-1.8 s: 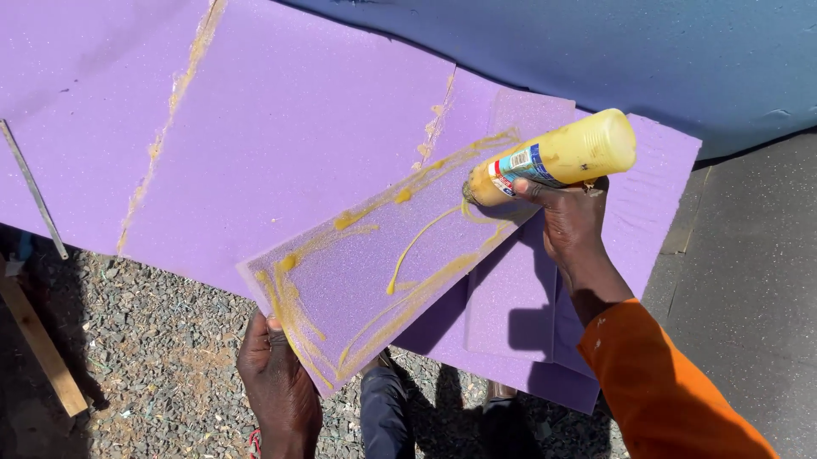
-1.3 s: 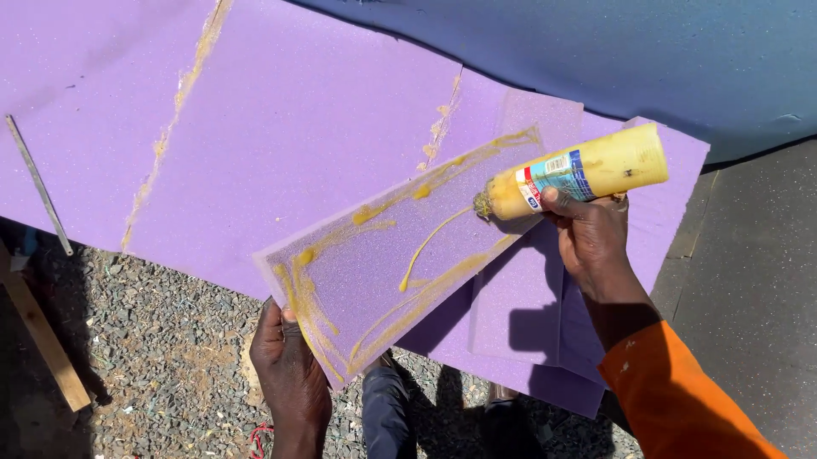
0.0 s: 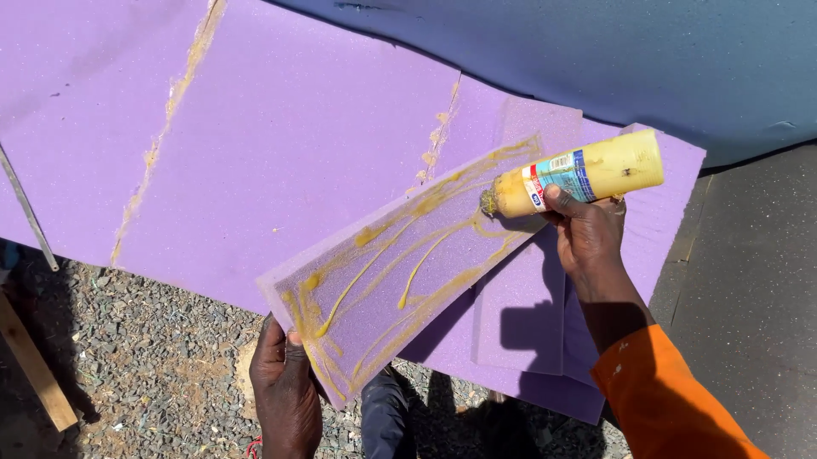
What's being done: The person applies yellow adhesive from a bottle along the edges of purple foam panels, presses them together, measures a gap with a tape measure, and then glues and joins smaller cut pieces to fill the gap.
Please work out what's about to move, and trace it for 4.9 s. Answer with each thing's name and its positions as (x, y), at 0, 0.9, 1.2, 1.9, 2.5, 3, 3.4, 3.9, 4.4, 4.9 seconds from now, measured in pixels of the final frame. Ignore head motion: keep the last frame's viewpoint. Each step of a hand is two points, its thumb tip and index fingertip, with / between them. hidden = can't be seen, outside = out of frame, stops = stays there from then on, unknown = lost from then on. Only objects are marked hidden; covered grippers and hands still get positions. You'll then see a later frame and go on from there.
yellow glue bottle: (574, 176) (564, 251) (574, 271) (644, 305) (734, 292) (716, 248) (656, 232) (580, 190) (572, 139) (578, 103)
flat purple foam slab: (402, 265) (211, 165) (259, 169) stops
flat purple foam slab with stamp: (527, 255) (527, 255) (527, 255) (566, 228) (612, 235) (607, 241) (550, 301) (496, 288) (472, 273) (460, 253)
left hand: (297, 327)/(304, 296) (175, 299)/(180, 276) (267, 346)/(268, 333) (499, 324)/(500, 339) (537, 305)/(535, 325) (520, 322)/(503, 345) (476, 360)/(456, 356) (417, 343)/(406, 321) (392, 340)/(389, 317) (376, 328)/(361, 335)
right hand: (543, 192)/(573, 169) (596, 250)/(560, 251) (602, 268)/(571, 265) (636, 327)/(636, 295) (686, 325)/(725, 259) (667, 289)/(710, 230) (623, 264)/(656, 215) (542, 216)/(577, 184) (539, 163)/(574, 139) (543, 127)/(577, 105)

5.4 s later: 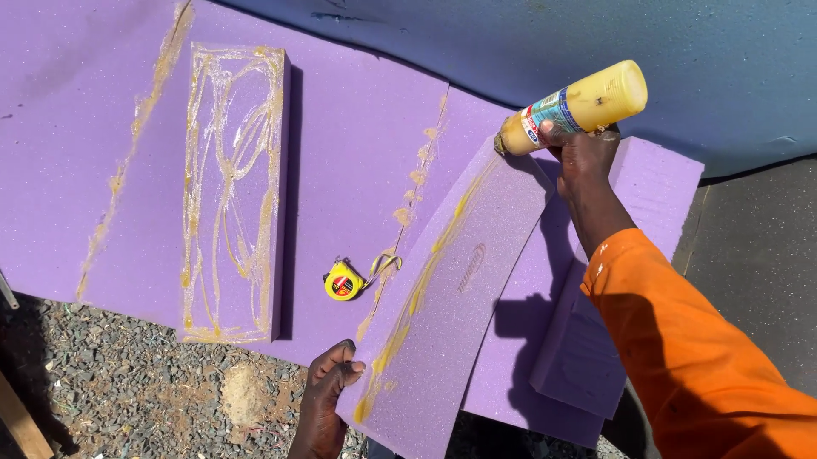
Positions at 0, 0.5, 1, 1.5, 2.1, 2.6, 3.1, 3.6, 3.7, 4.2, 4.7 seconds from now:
yellow glue bottle: (572, 111) (606, 139) (623, 176) (598, 249) (630, 318) (635, 340) (639, 344) (652, 373) (617, 319) (590, 279) (582, 187)
flat purple foam slab with stamp: (447, 291) (447, 289) (453, 287) (469, 296) (491, 296) (498, 297) (513, 277) (496, 301) (504, 295) (488, 308) (472, 302)
left hand: (359, 367)/(347, 369) (358, 364)/(349, 361) (360, 358)/(358, 346) (384, 366)/(378, 369) (409, 356)/(398, 355) (424, 356)/(416, 361) (442, 358)/(436, 367) (425, 357)/(417, 367) (428, 367)/(414, 378) (409, 377)/(391, 381) (390, 376)/(368, 383)
right hand: (537, 132)/(577, 107) (570, 157)/(596, 137) (590, 190)/(619, 170) (584, 262)/(585, 247) (608, 345)/(615, 311) (614, 364)/(612, 325) (586, 376)/(619, 306) (617, 408)/(632, 352) (584, 351)/(602, 300) (564, 294)/(582, 255) (550, 205)/(577, 183)

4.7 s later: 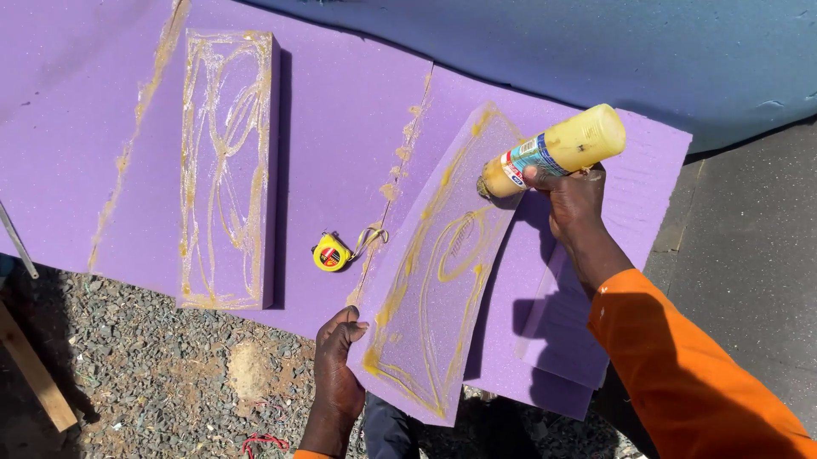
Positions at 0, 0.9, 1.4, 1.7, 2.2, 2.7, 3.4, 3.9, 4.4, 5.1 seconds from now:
yellow glue bottle: (554, 152) (557, 284) (521, 283) (538, 258) (515, 267) (522, 261) (518, 273) stops
flat purple foam slab: (227, 170) (227, 170) (227, 170) (227, 170) (227, 170) (227, 170) (227, 170) (227, 170) (227, 170) (273, 161)
flat purple foam slab with stamp: (442, 261) (409, 252) (409, 215) (419, 221) (418, 216) (418, 216) (409, 217) (390, 210) (409, 191) (364, 200)
left hand: (362, 330)/(341, 337) (312, 308)/(307, 312) (350, 324)/(350, 317) (365, 348)/(369, 344) (360, 357)/(369, 338) (291, 378)/(293, 365) (320, 337)/(350, 331) (317, 344)/(319, 341) (175, 298)/(177, 295) (260, 279)/(270, 288)
right hand: (523, 172)/(552, 150) (577, 282)/(554, 274) (537, 274)/(523, 268) (558, 261)/(534, 253) (528, 271)/(526, 268) (510, 290)/(516, 261) (455, 313)/(452, 317) (443, 297)/(421, 317) (388, 323)/(417, 298) (364, 297)/(393, 236)

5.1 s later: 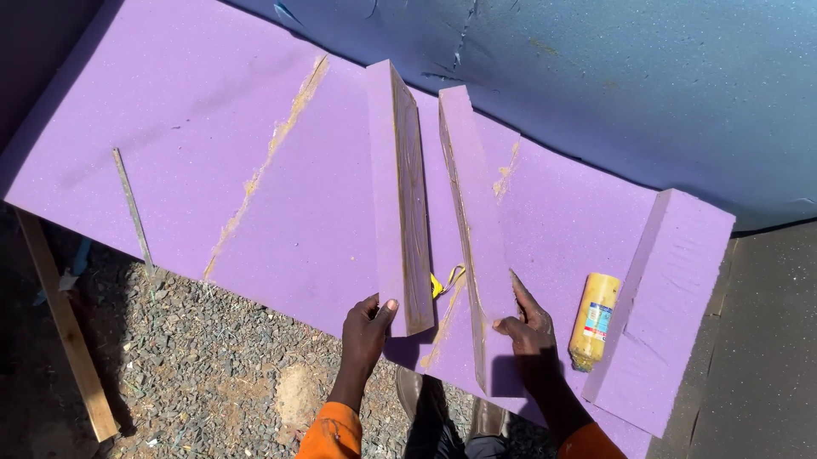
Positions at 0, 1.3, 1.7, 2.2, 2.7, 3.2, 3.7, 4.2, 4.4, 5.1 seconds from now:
flat purple foam slab: (400, 201) (406, 229) (405, 228) (410, 225) (412, 223) (411, 219) (399, 212) (410, 186) (405, 181) (392, 189)
flat purple foam slab with stamp: (477, 242) (472, 239) (462, 229) (457, 219) (452, 218) (447, 213) (435, 208) (456, 184) (454, 181) (437, 189)
left hand: (394, 302)/(396, 311) (408, 336)/(396, 319) (410, 334)/(397, 317) (417, 331)/(398, 314) (417, 329)/(398, 312) (414, 327)/(398, 309) (420, 353)/(375, 287) (413, 295)/(368, 242) (414, 288)/(376, 240) (401, 300)/(386, 260)
right hand: (498, 324)/(514, 274) (483, 315)/(491, 275) (469, 306)/(483, 260) (468, 309)/(479, 259) (463, 306)/(473, 256) (458, 304)/(466, 255) (447, 267)/(462, 230) (455, 311)/(476, 242) (464, 292)/(473, 236) (461, 310)/(476, 252)

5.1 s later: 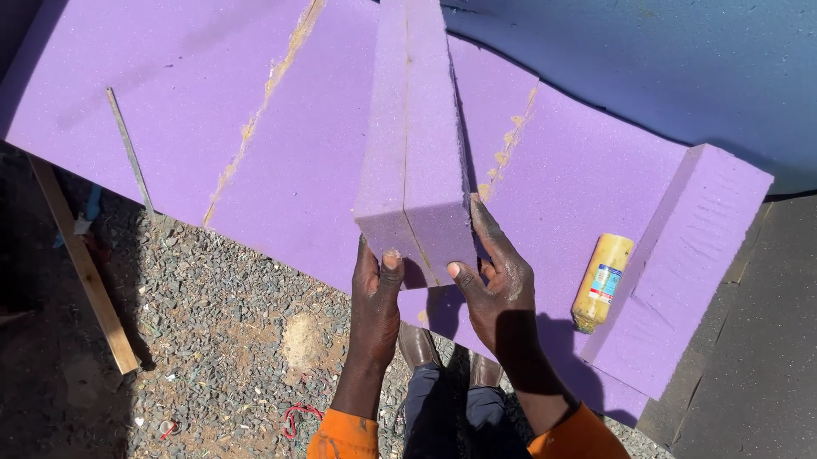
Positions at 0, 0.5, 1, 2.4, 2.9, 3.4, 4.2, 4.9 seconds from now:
flat purple foam slab: (387, 134) (413, 156) (409, 173) (412, 175) (419, 174) (419, 173) (418, 184) (416, 185)
flat purple foam slab with stamp: (434, 134) (450, 155) (444, 173) (446, 175) (454, 173) (454, 174) (452, 185) (450, 186)
left hand: (384, 250)/(375, 209) (425, 254)/(391, 241) (416, 277)/(393, 259) (427, 283)/(392, 259) (438, 278)/(401, 255) (429, 217)/(398, 209) (427, 235)/(400, 215) (433, 270)/(397, 249)
right hand: (449, 264)/(469, 203) (447, 260)/(479, 224) (447, 287)/(470, 252) (437, 292)/(468, 264) (447, 293)/(474, 264) (448, 229)/(472, 214) (441, 239)/(470, 221) (443, 272)/(471, 253)

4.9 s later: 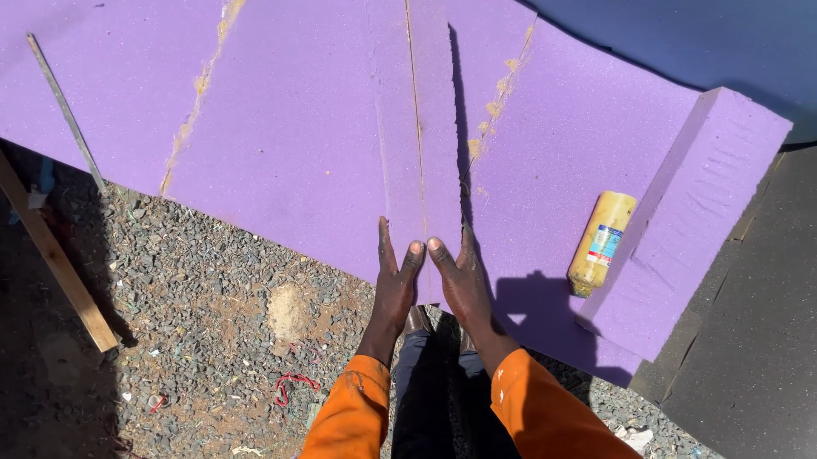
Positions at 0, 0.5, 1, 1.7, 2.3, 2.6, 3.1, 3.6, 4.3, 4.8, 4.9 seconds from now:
flat purple foam slab: (400, 140) (411, 149) (505, 170) (509, 180) (505, 179) (502, 181) (506, 177) (513, 176) (578, 176) (760, 125) (800, 155)
flat purple foam slab with stamp: (439, 140) (453, 149) (543, 171) (536, 183) (544, 181) (537, 183) (544, 182) (549, 182) (550, 183) (790, 141) outside
left hand: (420, 238)/(381, 215) (436, 256)/(393, 223) (507, 301)/(463, 254) (511, 269)/(472, 241) (524, 185)/(474, 163) (509, 186)/(481, 164) (520, 187)/(484, 163) (528, 191)/(492, 166) (664, 125)/(510, 13) outside/(694, 2) outside
right hand: (432, 240)/(464, 218) (463, 260)/(483, 225) (516, 300)/(538, 271) (528, 282)/(542, 267) (543, 184)/(566, 177) (544, 185)/(557, 188) (549, 185)/(561, 185) (553, 191)/(569, 184) (551, 280)/(579, 238) outside/(796, 140) outside

